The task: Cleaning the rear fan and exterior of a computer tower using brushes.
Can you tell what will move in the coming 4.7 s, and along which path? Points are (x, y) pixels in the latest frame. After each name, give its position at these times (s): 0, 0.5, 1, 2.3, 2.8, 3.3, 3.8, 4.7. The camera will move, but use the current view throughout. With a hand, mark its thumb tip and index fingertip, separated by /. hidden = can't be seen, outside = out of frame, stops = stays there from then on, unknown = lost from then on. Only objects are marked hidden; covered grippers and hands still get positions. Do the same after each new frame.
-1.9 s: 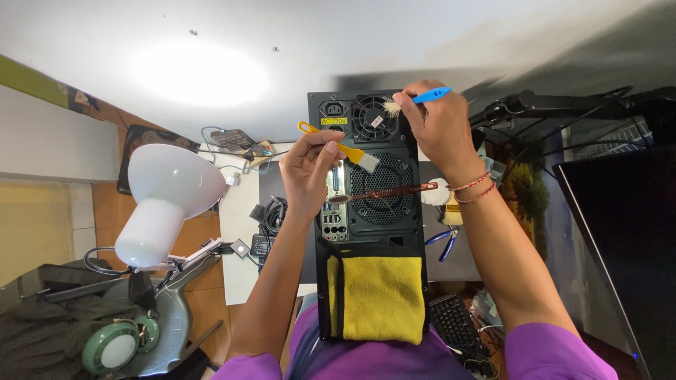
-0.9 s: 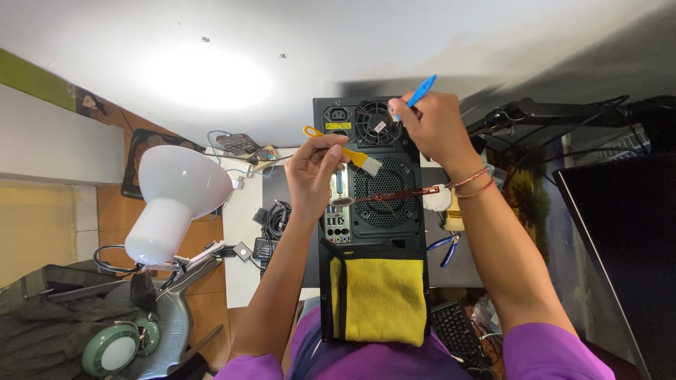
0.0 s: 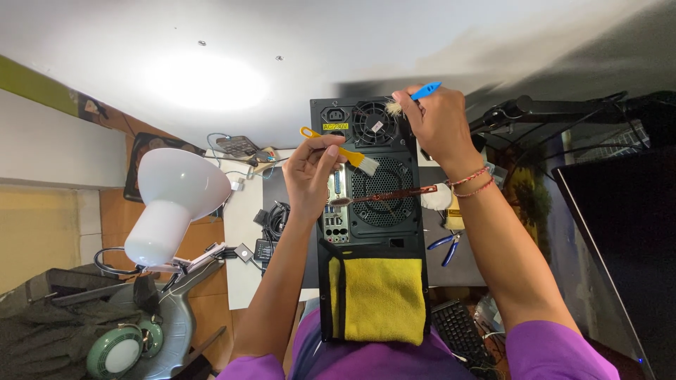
blue-handled brush: (414, 96) (422, 93) (411, 90) (408, 92) (399, 98) (392, 100) (414, 84) (386, 102)
right hand: (395, 96)/(412, 113) (397, 88)/(401, 95) (385, 104)/(389, 100) (387, 99)/(395, 91) (384, 103)/(388, 99) (379, 104)/(382, 100) (395, 89)/(396, 91) (377, 111)/(382, 105)

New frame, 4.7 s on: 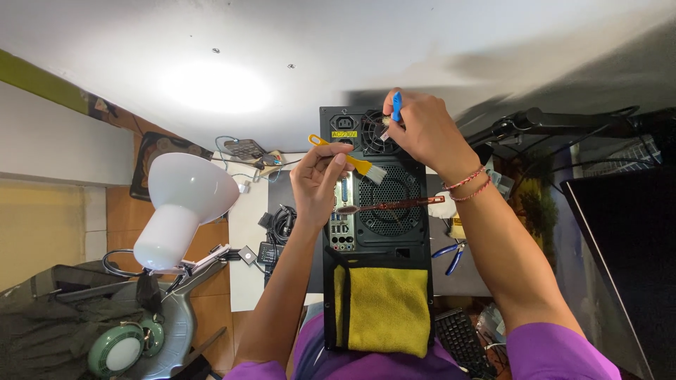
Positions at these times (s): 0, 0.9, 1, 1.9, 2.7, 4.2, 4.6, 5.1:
blue-handled brush: (396, 112) (390, 111) (401, 113) (396, 173) stops
yellow-handled brush with white bristles: (349, 159) (348, 158) (348, 159) (348, 162) (389, 123) (417, 126) (414, 132) (413, 139)
left hand: (341, 156)/(345, 149) (341, 156)/(345, 148) (341, 156)/(345, 149) (341, 159)/(348, 154) (367, 173)/(364, 145) (356, 162)/(351, 139) stops
right hand: (386, 121)/(392, 115) (385, 117)/(388, 116) (388, 119)/(392, 115) (417, 181)/(414, 166) (385, 147)/(392, 144) (408, 125)/(411, 124) (401, 133)/(403, 134) (403, 141)/(403, 139)

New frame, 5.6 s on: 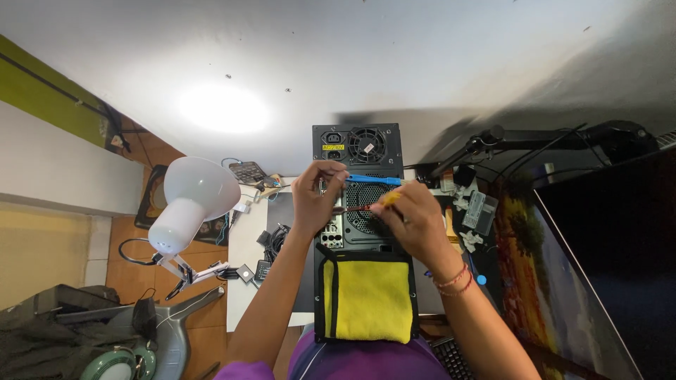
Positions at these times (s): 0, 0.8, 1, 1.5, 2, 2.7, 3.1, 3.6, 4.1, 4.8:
blue-handled brush: (381, 180) (376, 178) (376, 159) (382, 131) (364, 142) (358, 146) (364, 143) stops
yellow-handled brush with white bristles: (387, 201) (374, 219) stops
left hand: (344, 174)/(343, 169) (341, 180)/(340, 167) (344, 167)/(337, 146) (344, 140)/(340, 118) (364, 150)/(360, 127) (352, 160)/(356, 129) (358, 163)/(351, 117) (365, 169)/(349, 118) stops
right hand: (376, 206)/(381, 200) (389, 183)/(390, 169) (389, 169)/(392, 162) (366, 146)/(369, 138) (362, 152)/(358, 141) (360, 152)/(356, 139) (359, 150)/(356, 142) (360, 152)/(361, 145) (359, 153)/(362, 149) (361, 153)/(366, 152)

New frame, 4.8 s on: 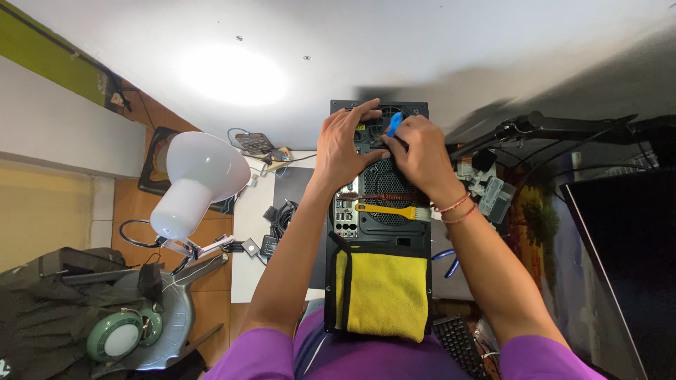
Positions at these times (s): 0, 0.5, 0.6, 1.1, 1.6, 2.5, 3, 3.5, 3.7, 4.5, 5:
blue-handled brush: (393, 128) (412, 111) (413, 117) (393, 130) (436, 112) (396, 122) (392, 126) (394, 126) (395, 130) (387, 125) (385, 131)
right hand: (385, 139)/(390, 137) (392, 132)/(395, 127) (391, 131)/(393, 125) (385, 144)/(387, 139) (413, 130)/(420, 128) (383, 135)/(379, 124) (383, 137)/(378, 126) (381, 133)/(379, 122) (384, 138)/(379, 128) (379, 132)/(377, 124) (379, 138)/(377, 131)

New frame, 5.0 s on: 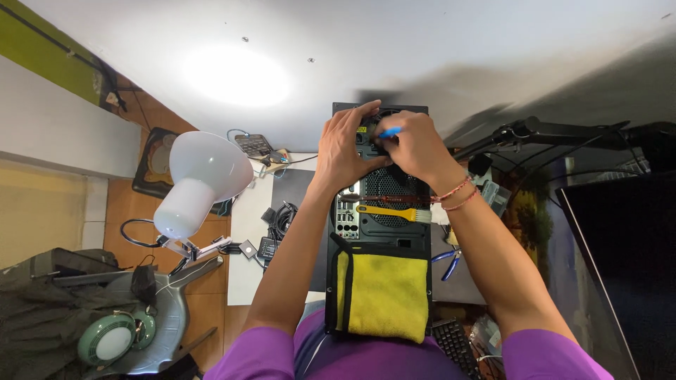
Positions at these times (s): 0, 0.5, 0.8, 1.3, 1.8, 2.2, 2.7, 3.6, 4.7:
blue-handled brush: (386, 134) (410, 112) (386, 129) (394, 122) (388, 123) (388, 122) (459, 124) (352, 208) (362, 202)
yellow-handled brush with white bristles: (394, 212) (394, 212) (394, 212) (394, 212) (394, 212) (394, 212) (394, 212) (397, 220) (403, 131)
left hand: (387, 164)/(376, 103) (389, 165)/(375, 104) (387, 165)/(375, 103) (390, 165)/(375, 102) (389, 167)/(374, 102) (389, 166)/(376, 103) (388, 162)/(373, 104) (356, 193)/(359, 185) (368, 191)/(343, 158)
right hand: (379, 141)/(378, 134) (388, 126)/(389, 118) (376, 142)/(376, 135) (389, 133)/(384, 127) (383, 132)/(378, 128) (382, 132)/(379, 126) (440, 146)/(442, 131) (405, 231)/(410, 222) (394, 130)/(391, 119)

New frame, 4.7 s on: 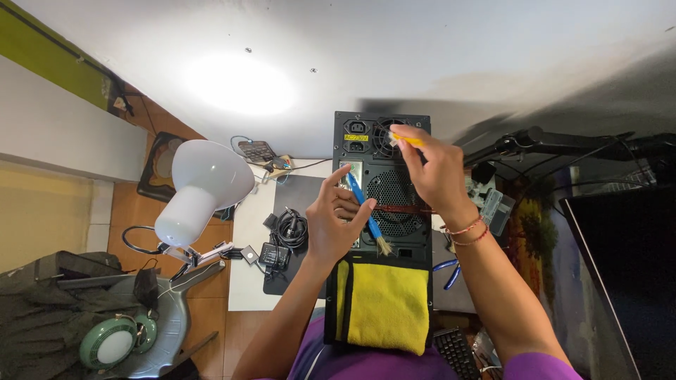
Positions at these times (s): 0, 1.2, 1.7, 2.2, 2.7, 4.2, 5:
blue-handled brush: (367, 211) (370, 210) (370, 211) (371, 211) (369, 211) (374, 220) (426, 117)
yellow-handled brush with white bristles: (409, 140) (398, 158) (406, 158) (402, 142) (400, 138) (400, 208) (405, 195)
left hand: (373, 200)/(348, 167) (376, 201)/(353, 166) (377, 202)/(352, 167) (377, 202)/(352, 167) (377, 203)/(352, 166) (373, 205)/(348, 172) (377, 142)/(353, 101)
right hand: (400, 140)/(397, 130) (393, 158)/(385, 151) (402, 157)/(394, 149) (394, 143)/(386, 138) (389, 140)/(381, 132) (403, 212)/(397, 202) (396, 130)/(397, 123)

